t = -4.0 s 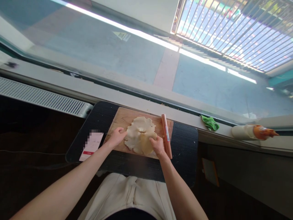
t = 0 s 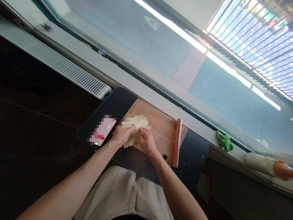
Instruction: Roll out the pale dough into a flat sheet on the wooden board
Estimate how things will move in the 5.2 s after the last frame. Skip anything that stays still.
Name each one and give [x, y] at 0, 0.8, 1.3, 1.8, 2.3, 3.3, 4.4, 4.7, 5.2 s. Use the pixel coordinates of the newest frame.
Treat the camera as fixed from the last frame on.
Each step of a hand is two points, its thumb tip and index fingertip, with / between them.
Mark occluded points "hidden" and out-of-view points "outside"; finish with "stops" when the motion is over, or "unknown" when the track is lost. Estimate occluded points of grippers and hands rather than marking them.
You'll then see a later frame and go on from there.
pale dough sheet: [135, 130] [156, 126] [153, 125] [153, 126] [153, 126] [153, 127] [151, 130] [153, 130] [157, 131]
left hand: [136, 127]/[134, 124] [146, 128]/[150, 122] [138, 126]/[135, 121] [149, 122]/[148, 123] [156, 123]/[153, 124] [141, 123]/[139, 122] [153, 134]/[155, 124] [155, 128]/[158, 119] [154, 129]/[157, 125]
right hand: [143, 135]/[139, 129] [165, 129]/[163, 126] [151, 137]/[151, 133] [157, 124]/[155, 124] [158, 129]/[158, 128] [155, 129]/[157, 130] [159, 136]/[160, 133] [158, 142]/[161, 136] [159, 142]/[162, 135]

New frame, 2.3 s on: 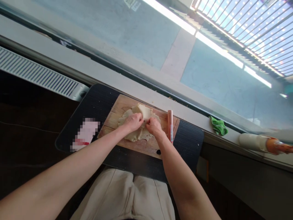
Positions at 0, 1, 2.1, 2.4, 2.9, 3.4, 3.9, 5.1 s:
pale dough sheet: [140, 123] [139, 125] [136, 128] [139, 127] [143, 128] stops
left hand: [144, 119]/[141, 120] [127, 121]/[125, 120] [142, 131]/[143, 120] [144, 124]/[145, 114] [142, 126]/[145, 120] [133, 123]/[133, 119] [128, 119]/[127, 116] [137, 120]/[133, 120]
right hand: [148, 124]/[147, 123] [144, 125]/[147, 126] [149, 133]/[150, 129] [149, 139]/[151, 131] [150, 138]/[152, 131] [149, 139]/[152, 131] [149, 139]/[152, 131] [151, 149]/[151, 144]

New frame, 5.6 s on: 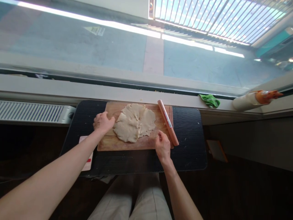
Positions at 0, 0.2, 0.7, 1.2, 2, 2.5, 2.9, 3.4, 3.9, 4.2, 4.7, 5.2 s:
pale dough sheet: [134, 122] [134, 122] [137, 126] stops
wooden rolling pin with label: [168, 123] [168, 122] [165, 125] [162, 125] [139, 127] [138, 131] [138, 133] [139, 134] [139, 137] [139, 129] [139, 127] [140, 125]
left hand: [115, 118]/[108, 113] [116, 118]/[107, 113] [135, 120]/[133, 111] [140, 115]/[138, 108] [134, 124]/[132, 114] [132, 134]/[131, 122] [131, 137]/[131, 125] [136, 133]/[133, 122] [136, 139]/[134, 127] [134, 123]/[131, 113] [134, 120]/[131, 111] [136, 123]/[135, 114]
right hand: [158, 135]/[157, 131] [166, 126]/[169, 121] [165, 129]/[167, 123] [163, 126]/[162, 122] [149, 124]/[150, 116] [147, 132]/[149, 123] [147, 135]/[148, 126] [148, 130]/[150, 121] [149, 136]/[151, 127] [146, 121]/[149, 113] [146, 118]/[148, 109] [146, 115]/[147, 108]

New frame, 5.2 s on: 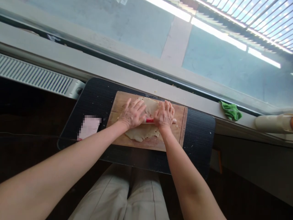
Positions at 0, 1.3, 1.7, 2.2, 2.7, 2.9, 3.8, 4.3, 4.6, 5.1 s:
wooden rolling pin with label: [148, 120] [147, 121] [148, 121] [145, 130] [145, 130] [145, 130] [145, 129] stops
left hand: [146, 117]/[146, 107] [147, 125]/[148, 111] [145, 125]/[148, 113] [143, 135]/[146, 127] [142, 134]/[146, 127] [142, 134]/[146, 126] [136, 112]/[136, 107] [141, 100]/[140, 99] [143, 99]/[143, 99] [146, 99]/[146, 99]
right hand: [158, 112]/[161, 103] [173, 128]/[172, 129] [159, 127]/[157, 128] [151, 115]/[151, 116] [150, 113]/[154, 117] [150, 112]/[155, 115] [155, 121]/[156, 124] stops

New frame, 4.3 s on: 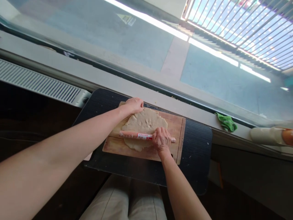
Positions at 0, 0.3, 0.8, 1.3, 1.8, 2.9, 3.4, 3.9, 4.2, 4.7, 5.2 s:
left hand: [143, 109]/[142, 108] [145, 109]/[145, 109] [147, 109]/[148, 109] [149, 108]/[150, 109] [150, 108]/[149, 110] [152, 122]/[152, 123] [152, 122]/[152, 124] [150, 124]/[149, 126] [153, 122]/[153, 123] [151, 124]/[150, 125] [151, 125]/[149, 127]

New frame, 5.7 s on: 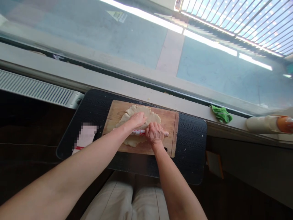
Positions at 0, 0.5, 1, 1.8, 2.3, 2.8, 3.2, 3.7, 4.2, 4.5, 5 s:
green cloth: [221, 114] [221, 114] [221, 114] [221, 114] [222, 112] [199, 104] [150, 113] [144, 137] [134, 128] [127, 138] hidden
left hand: [146, 118]/[143, 120] [142, 123]/[141, 122] [142, 123]/[139, 123] [144, 121]/[143, 121] [145, 120]/[143, 121] [159, 112]/[155, 106] [142, 105]/[153, 113] [155, 129]/[152, 136] [141, 126]/[141, 128] [142, 137]/[142, 136] [142, 118]/[142, 119]
right hand: [149, 128]/[150, 129] [151, 126]/[150, 123] [145, 121]/[145, 121] [169, 119]/[166, 117] [215, 114]/[222, 112] [205, 109]/[200, 110] [156, 106]/[152, 106] [141, 114]/[136, 107] [141, 113]/[136, 110] [141, 127]/[138, 124] [144, 120]/[143, 120]

